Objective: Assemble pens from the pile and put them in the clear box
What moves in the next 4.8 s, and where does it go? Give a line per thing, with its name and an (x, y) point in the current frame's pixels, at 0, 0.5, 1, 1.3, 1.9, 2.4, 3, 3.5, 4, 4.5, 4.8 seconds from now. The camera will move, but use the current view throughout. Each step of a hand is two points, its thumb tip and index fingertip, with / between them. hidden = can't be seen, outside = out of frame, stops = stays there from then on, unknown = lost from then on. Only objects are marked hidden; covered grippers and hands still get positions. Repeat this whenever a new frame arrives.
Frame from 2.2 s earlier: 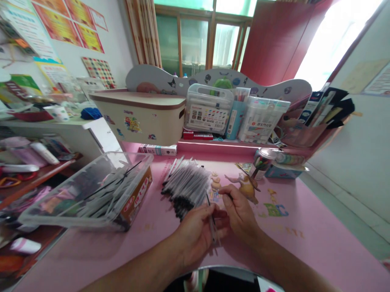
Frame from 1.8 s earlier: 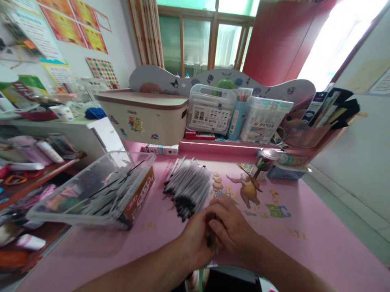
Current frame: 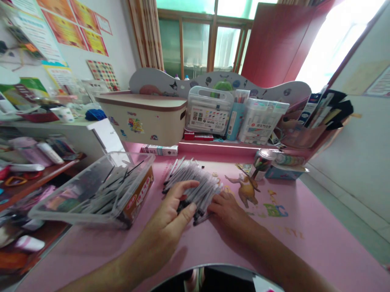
clear pen with black end: hidden (209, 217) (211, 215) (213, 203) (214, 207) (203, 197) (203, 199) (202, 201) (205, 200) (199, 226) (198, 235)
left hand: (196, 204)/(195, 186) (202, 204)/(201, 195) (223, 254)/(230, 259) (220, 232)/(222, 239) (215, 209)/(215, 208) (201, 192)/(201, 194) (212, 201)/(212, 206) (213, 203)/(212, 206) (206, 194)/(207, 198) (209, 196)/(204, 190) (218, 211)/(210, 208)
right hand: (208, 214)/(204, 217) (213, 210)/(206, 207) (224, 214)/(220, 216) (221, 207)/(219, 208) (220, 200)/(212, 200) (215, 209)/(211, 213) (211, 210)/(210, 217) (216, 209)/(210, 220) (211, 208)/(206, 214) (220, 194)/(215, 207) (218, 196)/(226, 215)

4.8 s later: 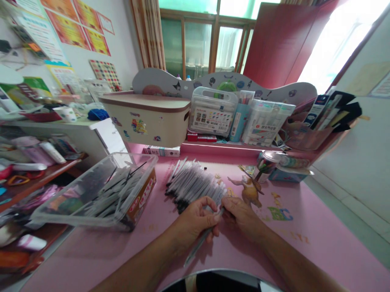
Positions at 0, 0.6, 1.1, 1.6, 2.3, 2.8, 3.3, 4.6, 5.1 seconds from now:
clear pen with black end: (202, 239) (201, 197) (201, 197) (201, 198) (199, 196) (193, 193) (198, 198) (185, 191) (94, 168)
thin black ink refill: hidden hidden hidden hidden hidden hidden (204, 198) hidden (103, 165)
left hand: (223, 215)/(214, 211) (212, 195)/(214, 196) (209, 195)/(212, 198) (209, 194)/(212, 197) (206, 192)/(210, 196) (197, 189)/(203, 193) (211, 198)/(207, 195) (196, 195)/(196, 191) (95, 171)/(111, 161)
right hand: (222, 199)/(229, 219) (222, 200)/(223, 200) (224, 193)/(224, 207) (222, 196)/(226, 209) (220, 197)/(225, 207) (218, 202)/(224, 207) (219, 201)/(220, 206) (225, 205)/(217, 207) (224, 208)/(218, 211)

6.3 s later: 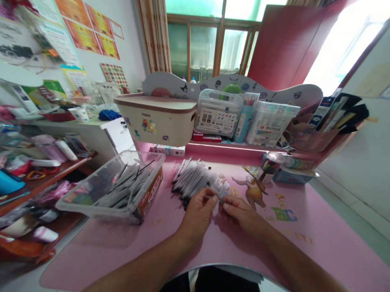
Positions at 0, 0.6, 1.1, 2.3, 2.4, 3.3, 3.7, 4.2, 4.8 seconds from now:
clear pen with black end: (217, 197) (215, 196) (215, 196) (209, 222) (211, 205) (208, 193) (208, 193) (208, 193) (189, 184)
right hand: (220, 206)/(222, 213) (220, 203)/(221, 212) (220, 204)/(220, 213) (227, 194)/(233, 210) (229, 190)/(235, 205) (228, 195)/(230, 199) (229, 192)/(229, 200) (228, 192)/(231, 205) (228, 195)/(232, 201)

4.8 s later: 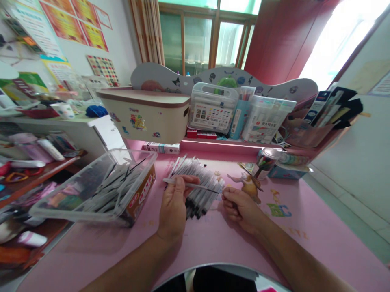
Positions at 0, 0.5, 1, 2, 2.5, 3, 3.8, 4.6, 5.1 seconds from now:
clear pen with black end: (182, 183) (200, 198) (212, 225) (105, 165) hidden hidden hidden hidden hidden
clear pen with black end: hidden hidden hidden hidden (215, 206) (216, 207) (222, 195) (206, 198) (206, 199)
thin black ink refill: (208, 190) (196, 199) (211, 229) (92, 157) hidden hidden hidden hidden hidden
left hand: (184, 178)/(191, 183) (209, 189)/(208, 197) (215, 206)/(219, 205) (114, 158)/(123, 155) (116, 161)/(119, 153) (202, 205)/(205, 192) (202, 199)/(205, 190) (217, 200)/(217, 203) (214, 198)/(216, 205)
right hand: (223, 193)/(228, 199) (219, 197)/(221, 201) (222, 203)/(215, 203) (220, 204)/(210, 202) (221, 205)/(214, 205) (222, 207)/(217, 211) (229, 200)/(226, 200) (218, 201)/(210, 203) (213, 213)/(212, 212)

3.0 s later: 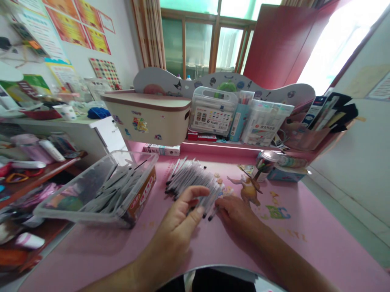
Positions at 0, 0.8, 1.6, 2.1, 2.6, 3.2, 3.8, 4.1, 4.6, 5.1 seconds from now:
clear pen with black end: (215, 209) (222, 197) (206, 199) (206, 200) (204, 203) (203, 203) (204, 205) (202, 226) (207, 198) (203, 195)
left hand: (202, 206)/(205, 194) (202, 200)/(204, 192) (217, 202)/(217, 204) (214, 199)/(216, 207) (207, 192)/(211, 207) (206, 194)/(212, 206) (203, 187)/(205, 195) (220, 204)/(218, 215) (215, 200)/(217, 194) (208, 190)/(210, 195)
right hand: (222, 209)/(216, 213) (228, 202)/(226, 202) (217, 202)/(210, 204) (213, 214)/(212, 213) (213, 212)/(210, 225) (213, 210)/(212, 224) (217, 200)/(210, 201) (222, 194)/(223, 214) (226, 189)/(229, 203) (223, 191)/(225, 206)

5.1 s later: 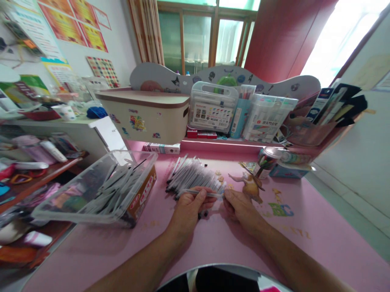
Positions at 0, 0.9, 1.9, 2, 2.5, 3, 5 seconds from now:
clear pen with black end: (204, 194) (202, 191) (196, 190) (196, 190) (184, 186) (209, 212) hidden
thin black ink refill: hidden hidden hidden hidden (214, 179) (209, 225) hidden
left hand: (209, 189)/(211, 193) (207, 187)/(207, 190) (201, 185)/(203, 191) (197, 183)/(202, 189) (196, 181)/(191, 178) (212, 199)/(215, 201) (127, 171)/(137, 160)
right hand: (225, 189)/(227, 204) (220, 194)/(223, 199) (221, 197)/(220, 197) (219, 197)/(222, 203) (223, 189)/(229, 199) (225, 198)/(220, 199) (224, 204)/(219, 208)

